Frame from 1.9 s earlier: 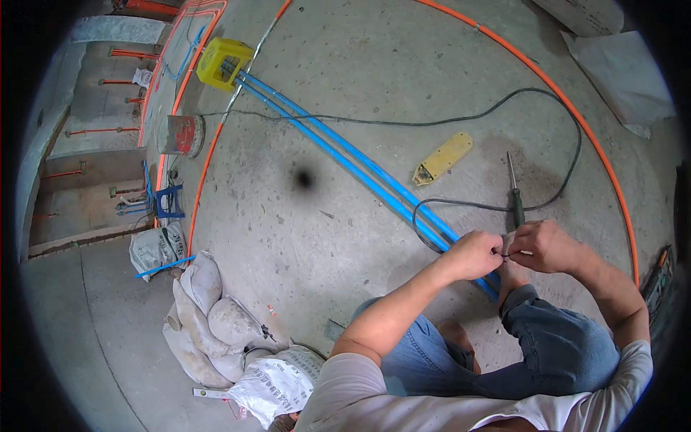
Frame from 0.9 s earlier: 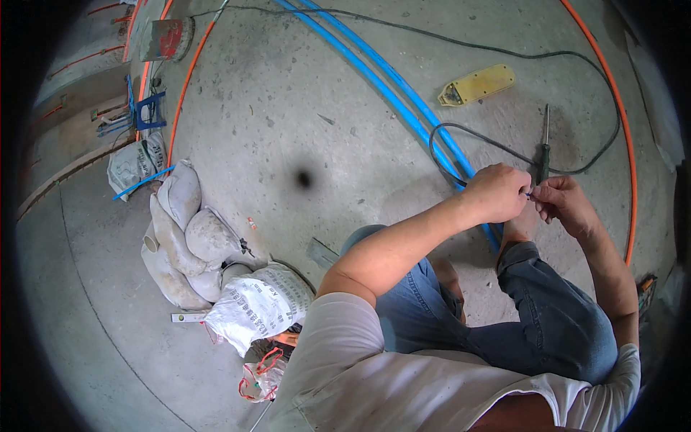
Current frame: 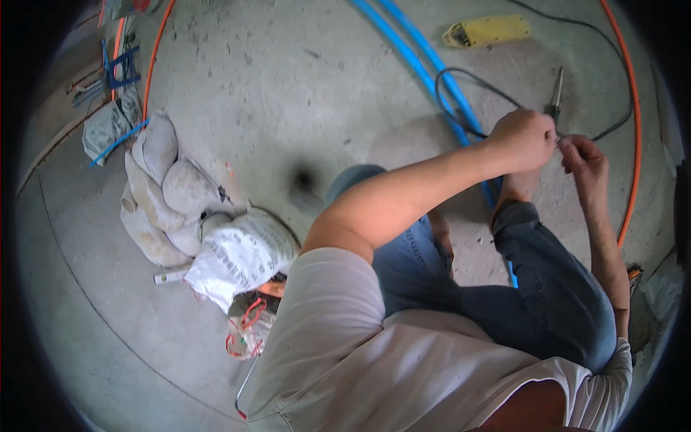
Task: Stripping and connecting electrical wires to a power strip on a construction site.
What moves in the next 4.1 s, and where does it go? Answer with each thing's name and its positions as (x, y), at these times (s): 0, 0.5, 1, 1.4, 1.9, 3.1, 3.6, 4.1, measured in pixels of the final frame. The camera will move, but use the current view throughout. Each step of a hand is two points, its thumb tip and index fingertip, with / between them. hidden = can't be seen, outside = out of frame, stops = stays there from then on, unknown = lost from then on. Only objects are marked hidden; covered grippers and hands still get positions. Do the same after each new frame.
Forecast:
black power cable: (486, 85) (479, 92) (486, 77) (547, 108) (537, 100) (528, 97) (519, 93) (528, 97)
left hand: (551, 143)/(547, 141) (546, 137)/(546, 137) (541, 123)/(538, 126) (543, 125)/(541, 127) (540, 131)/(535, 137) (533, 144)/(529, 146) (528, 141)/(525, 137) (530, 142)/(524, 143)
right hand: (561, 144)/(558, 147) (566, 130)/(561, 132) (565, 125)/(556, 119) (557, 131)/(549, 127) (553, 137)/(547, 128) (544, 155)/(543, 147) (540, 142)/(533, 150) (541, 154)/(543, 141)

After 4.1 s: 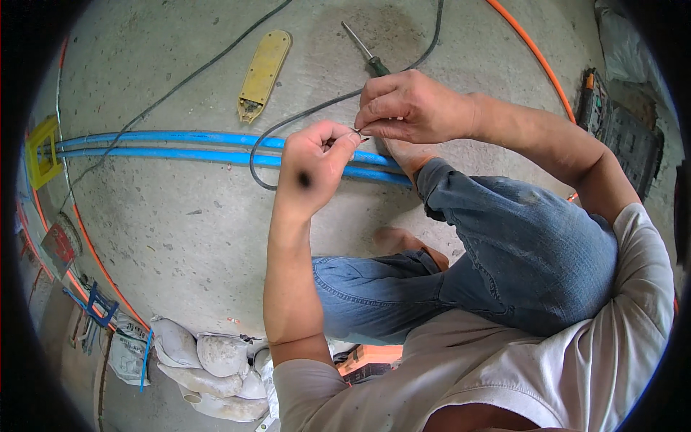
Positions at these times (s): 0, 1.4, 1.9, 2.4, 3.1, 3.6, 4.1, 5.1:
black power cable: (313, 109) (274, 149) (339, 100) (364, 87) (330, 97) (332, 100) (366, 90) (317, 110)
left hand: (356, 138)/(355, 142) (357, 143)/(356, 139) (333, 157)/(329, 156) (359, 135)/(359, 132) (360, 119)/(358, 117) (363, 126)/(361, 125) unknown
right hand: (373, 136)/(363, 125) (371, 127)/(361, 121) (335, 157)/(346, 156) (365, 131)/(377, 131) (376, 99)/(373, 108) (364, 120)/(359, 113) (379, 100)/(374, 115) (362, 106)/(369, 114)

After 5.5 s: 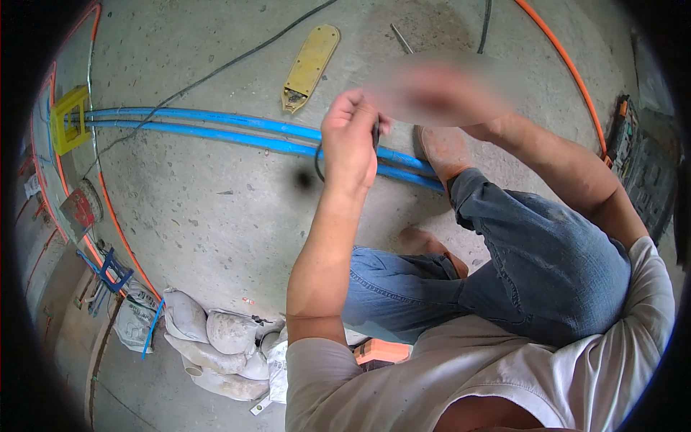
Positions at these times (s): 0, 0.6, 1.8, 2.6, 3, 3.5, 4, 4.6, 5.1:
black power cable: (376, 135) (372, 104) (422, 96) (420, 102) stops
yellow power strip: (310, 67) (310, 67) (291, 98) (294, 101) (293, 100) (289, 108) (251, 132) (247, 137) (257, 121)
left hand: (373, 95)/(378, 95) (354, 73)/(356, 69) (286, 94)/(293, 82) (288, 93)/(300, 83) (285, 93)/(294, 82) (266, 99)/(289, 87) (225, 140)/(251, 110) (217, 150)/(246, 116) (225, 142)/(242, 105)
right hand: (410, 92)/(399, 94) (403, 97)/(393, 103) (380, 133)/(386, 140) (378, 148)/(388, 158) (374, 143)/(383, 150) (396, 143)/(398, 160) (391, 142)/(400, 162) (388, 147)/(397, 167) (364, 170)/(381, 176)

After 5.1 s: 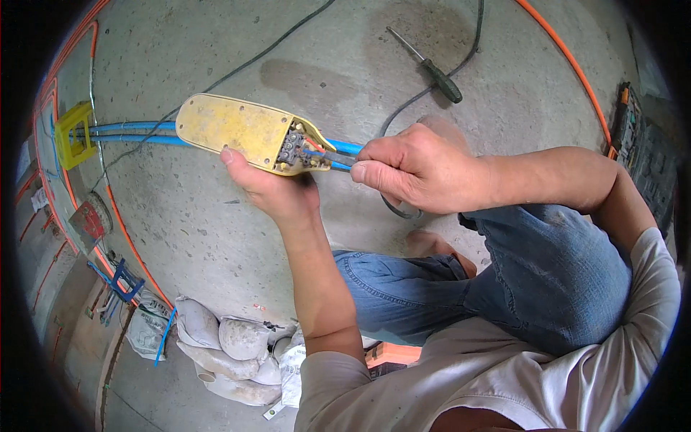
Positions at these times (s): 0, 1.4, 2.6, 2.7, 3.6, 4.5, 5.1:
yellow power strip: (253, 134) (261, 130) (273, 123) (275, 122) (274, 119) stops
left hand: (222, 156)/(238, 119) (232, 151)/(250, 114) (242, 139)/(274, 107) (243, 138)/(276, 106) (245, 136)/(271, 105) stops
right hand: (357, 177)/(376, 182) (355, 182)/(374, 182) (370, 183)/(376, 174) (368, 185)/(367, 170) (356, 167)/(369, 181) (360, 162)/(369, 179) (362, 165)/(369, 182)

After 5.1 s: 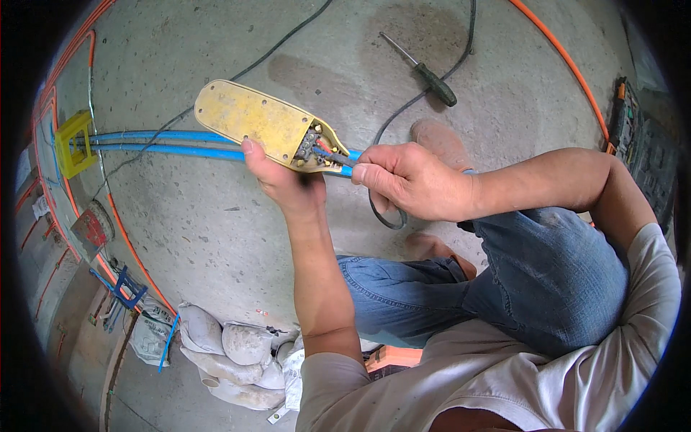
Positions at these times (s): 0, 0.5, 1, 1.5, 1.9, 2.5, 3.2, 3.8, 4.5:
yellow power strip: (268, 126) (258, 127) (250, 131) (252, 129) (249, 129) (255, 134) (257, 131) stops
left hand: (240, 146)/(264, 110) (235, 149)/(258, 113) (226, 155)/(247, 113) (229, 152)/(250, 109) (229, 155)/(252, 111) (231, 154)/(259, 113) (232, 150)/(256, 111) (237, 147)/(264, 110) (238, 151)/(252, 111)
right hand: (355, 173)/(363, 189) (361, 181)/(372, 194) (371, 169)/(377, 185) (371, 164)/(378, 183) (369, 176)/(381, 192) (370, 190)/(381, 202) (370, 187)/(382, 200) (366, 197)/(385, 208) (368, 194)/(386, 206)

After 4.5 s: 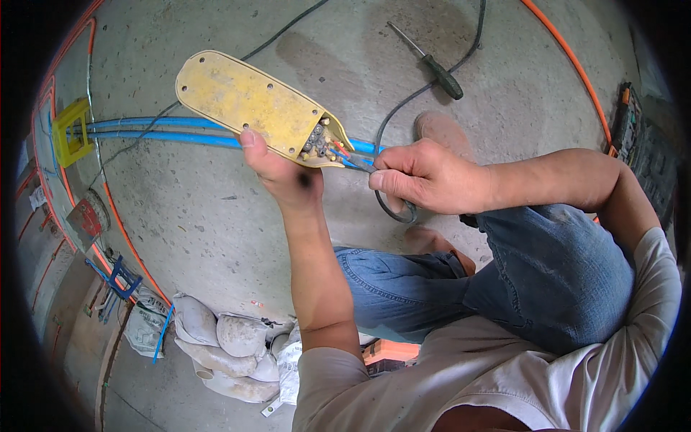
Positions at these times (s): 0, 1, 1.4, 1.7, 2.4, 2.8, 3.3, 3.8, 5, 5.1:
yellow power strip: (260, 109) (260, 110) (275, 106) (283, 122) (297, 116) (301, 113) (275, 113) stops
left hand: (239, 134)/(255, 95) (238, 130)/(261, 94) (272, 116)/(267, 91) (294, 100)/(284, 98) (313, 101)/(311, 90) (312, 99)/(309, 88) (258, 130)/(276, 86) (262, 141)/(269, 82) (263, 133)/(272, 84) (263, 133)/(271, 84)
right hand: (374, 183)/(392, 196) (378, 154)/(390, 178) (371, 129)/(367, 137) (363, 143)/(359, 127) (373, 125)/(377, 133) (374, 134)/(377, 140) (371, 173)/(358, 148) (381, 215)/(373, 214) (372, 175)/(376, 196) (374, 178)/(377, 199)

